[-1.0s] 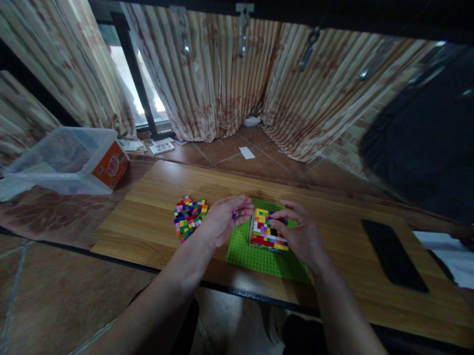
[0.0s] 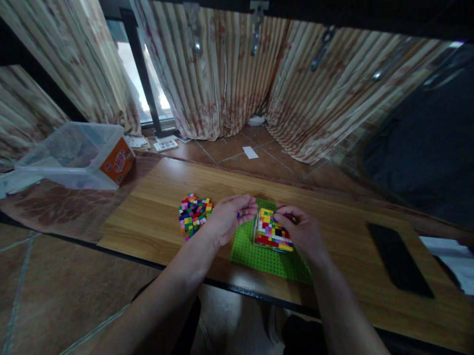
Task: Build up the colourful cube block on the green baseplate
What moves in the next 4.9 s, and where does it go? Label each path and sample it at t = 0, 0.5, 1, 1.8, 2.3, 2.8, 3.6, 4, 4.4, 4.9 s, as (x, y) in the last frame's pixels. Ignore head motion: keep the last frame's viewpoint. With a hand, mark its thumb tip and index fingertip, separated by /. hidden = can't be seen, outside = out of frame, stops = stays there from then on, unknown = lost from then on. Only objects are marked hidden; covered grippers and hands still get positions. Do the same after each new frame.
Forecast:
small purple brick: (240, 214) (244, 216) (251, 215) (288, 211) (285, 215) (279, 219) (274, 222) (276, 218) hidden hidden
left hand: (251, 198)/(257, 202) (253, 195)/(261, 203) (248, 186)/(268, 197) (250, 196)/(254, 200) (259, 203)/(261, 206) stops
right hand: (274, 215)/(275, 216) (272, 215)/(273, 215) (260, 218)/(254, 210) (284, 212)/(287, 210) (284, 220)/(286, 215) (282, 223)/(276, 222) (277, 225)/(271, 218) (278, 220)/(276, 216) stops

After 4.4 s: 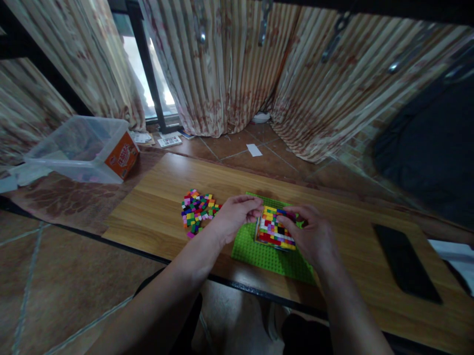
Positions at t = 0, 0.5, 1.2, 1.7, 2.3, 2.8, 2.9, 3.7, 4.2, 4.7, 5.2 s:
small purple brick: hidden hidden hidden (249, 211) (260, 215) (303, 205) (299, 208) (279, 214) (286, 217) (281, 217) hidden
left hand: (264, 203)/(264, 204) (264, 202)/(265, 204) (261, 202)/(265, 204) (259, 189)/(268, 197) (255, 178)/(281, 193) (257, 182)/(270, 188) (256, 184)/(263, 192) (266, 212)/(268, 212) stops
right hand: (280, 216)/(282, 212) (281, 215)/(280, 212) (276, 215)/(278, 210) (279, 212)/(279, 209) (263, 221)/(257, 213) (305, 208)/(300, 204) (303, 210)/(297, 206) (282, 217)/(278, 218) (288, 218)/(283, 217) (285, 219)/(281, 220) (282, 216)/(283, 211)

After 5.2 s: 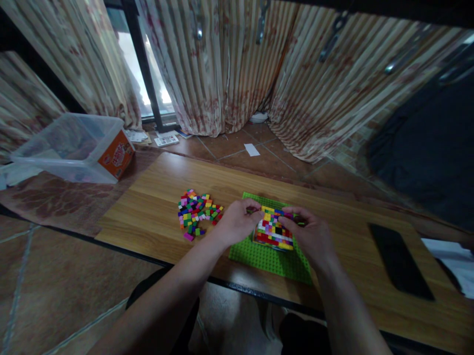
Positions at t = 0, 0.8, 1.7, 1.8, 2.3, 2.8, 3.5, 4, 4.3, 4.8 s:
magenta brick: (189, 237) (189, 237) (189, 237) (189, 237) (196, 240) (321, 241) (294, 220) stops
left hand: (263, 213)/(264, 214) (262, 218)/(264, 216) (173, 201)/(175, 198) (168, 215)/(172, 211) (176, 253)/(179, 245) (191, 250)/(190, 244) stops
right hand: (279, 217)/(280, 212) (295, 206)/(284, 212) (196, 250)/(194, 242) (189, 248)/(189, 242) (193, 246)/(191, 246) (322, 246)/(314, 239) (294, 218)/(288, 218) (293, 218)/(287, 219) stops

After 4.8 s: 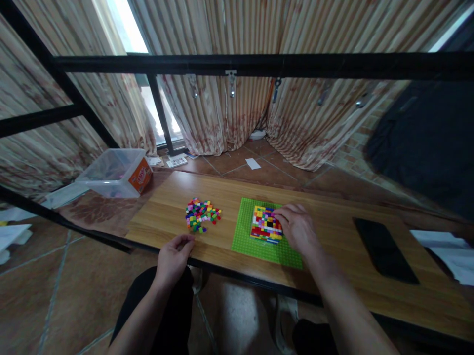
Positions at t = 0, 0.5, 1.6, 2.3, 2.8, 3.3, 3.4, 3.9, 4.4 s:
small dark violet brick: (204, 230) (204, 230) (204, 230) (204, 230) (229, 242) (235, 247) (246, 237) (273, 214) (271, 214)
small lime green brick: (201, 230) (201, 230) (201, 230) (213, 237) (223, 243) (230, 252) (230, 251) (228, 245) hidden
left hand: (196, 241)/(194, 240) (196, 241)/(194, 240) (196, 241)/(194, 240) (201, 234)/(205, 232) (228, 248)/(227, 242) (237, 259)/(229, 254) (237, 258)/(228, 253) (232, 247)/(227, 243) (232, 247)/(228, 244)
right hand: (275, 213)/(271, 217) (275, 214)/(277, 212) (277, 208)/(272, 208) (286, 215)/(280, 214) (229, 247)/(227, 242) (235, 247)/(232, 251) (249, 236)/(244, 237) (274, 216)/(273, 216) (271, 216)/(272, 216)

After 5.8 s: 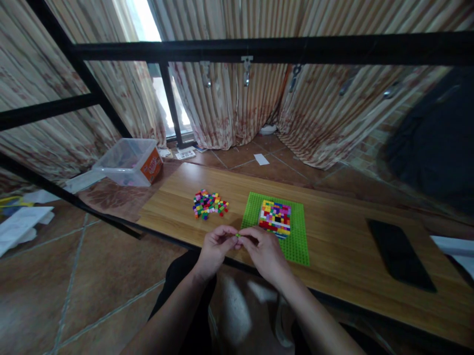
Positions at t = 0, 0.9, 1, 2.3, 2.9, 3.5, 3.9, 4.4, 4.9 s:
pile of loose colourful bricks: (210, 204) (210, 204) (210, 204) (210, 204) (210, 204) (213, 206) (222, 213) (235, 224) (230, 220)
small lime green brick: (238, 237) (291, 211) (289, 211) (280, 212) hidden hidden hidden hidden hidden
left hand: (241, 239)/(238, 235) (241, 238)/(240, 235) (242, 239)/(241, 235) (245, 243)/(244, 239) (241, 240)/(241, 238) (209, 194)/(212, 188) (222, 199)/(228, 201) (227, 200)/(235, 203) (220, 191)/(226, 197)
right hand: (241, 236)/(236, 239) (293, 213)/(289, 211) (294, 213)/(290, 211) (284, 213)/(280, 213) (309, 204)/(309, 202) (213, 198)/(214, 189) (221, 204)/(215, 200) (239, 215)/(229, 206) (242, 231)/(236, 224)

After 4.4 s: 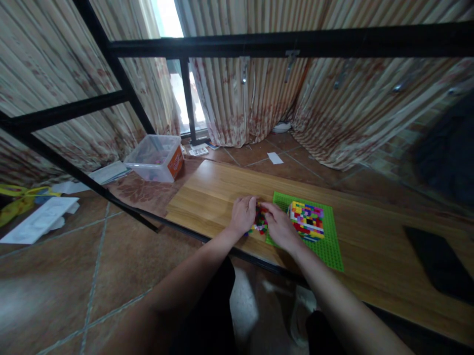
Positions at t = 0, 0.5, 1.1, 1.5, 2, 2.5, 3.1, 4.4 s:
small green brick: hidden (269, 226) (285, 213) (337, 218) (324, 213) (331, 210) (317, 207) hidden
left hand: (254, 198)/(261, 201) (247, 188)/(251, 195) (264, 197)/(266, 196) (270, 207)/(271, 210) (269, 207)/(270, 211) (270, 208)/(270, 211) (270, 209)/(271, 211) (269, 200)/(269, 208)
right hand: (267, 213)/(256, 204) (272, 230)/(265, 223) (293, 222)/(281, 213) (339, 219)/(336, 215) (328, 215)/(320, 215) (333, 211)/(329, 211) (319, 206)/(315, 206) (270, 211)/(262, 206)

